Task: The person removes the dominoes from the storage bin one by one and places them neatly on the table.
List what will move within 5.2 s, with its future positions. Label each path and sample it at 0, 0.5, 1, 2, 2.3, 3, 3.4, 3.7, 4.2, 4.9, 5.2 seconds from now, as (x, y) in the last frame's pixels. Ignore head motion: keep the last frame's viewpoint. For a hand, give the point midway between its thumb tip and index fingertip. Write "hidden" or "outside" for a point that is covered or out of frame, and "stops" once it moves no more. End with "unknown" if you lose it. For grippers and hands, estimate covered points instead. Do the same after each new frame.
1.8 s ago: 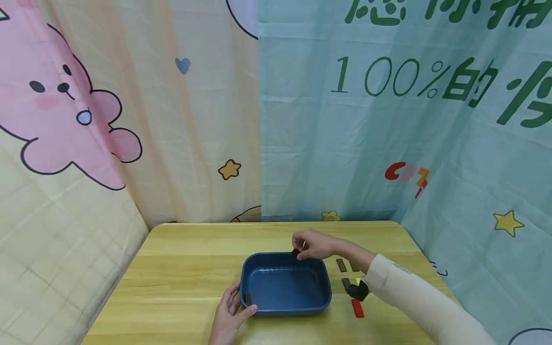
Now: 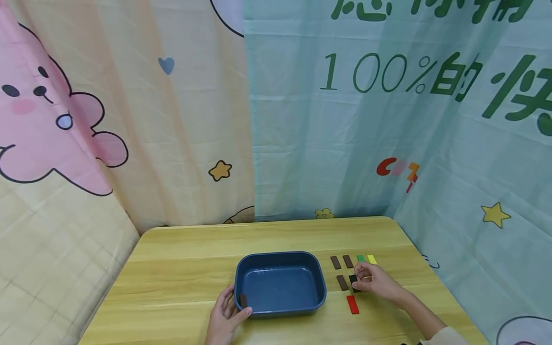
black domino: (354, 283) (363, 300) (366, 305) stops
right hand: (352, 282) (360, 300) (364, 305) (354, 286) (343, 276) (330, 269) (321, 266) (311, 261) (289, 258) (251, 276) (245, 287)

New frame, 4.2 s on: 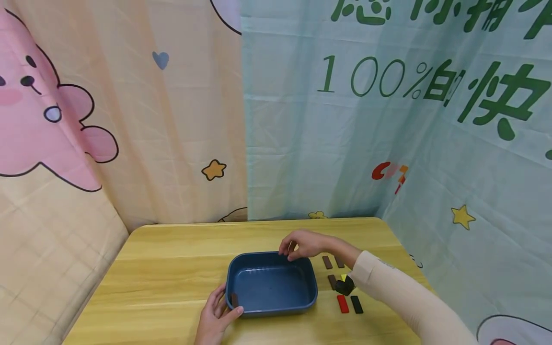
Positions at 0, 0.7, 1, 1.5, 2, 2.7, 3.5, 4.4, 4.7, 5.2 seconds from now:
brown domino: (235, 300) (235, 300) (235, 300) (239, 298) (246, 295) (248, 281) (264, 269) (292, 262) (302, 259) (316, 260)
right hand: (282, 259) (243, 276) (236, 287) (237, 300) (244, 299) (247, 287) (263, 275) (290, 268) (298, 263) (311, 264)

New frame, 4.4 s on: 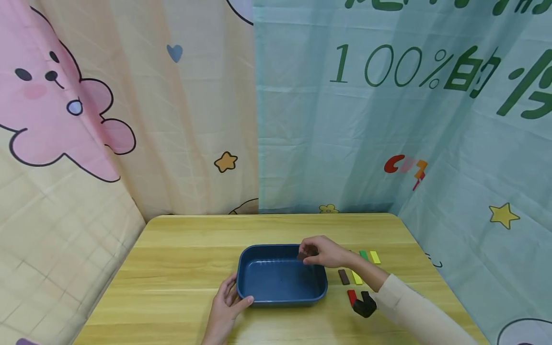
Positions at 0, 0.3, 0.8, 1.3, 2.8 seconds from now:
brown domino: (302, 256) (312, 253) (326, 255) (342, 260) (380, 298)
right hand: (300, 262) (308, 257) (321, 259) (337, 264) (374, 297)

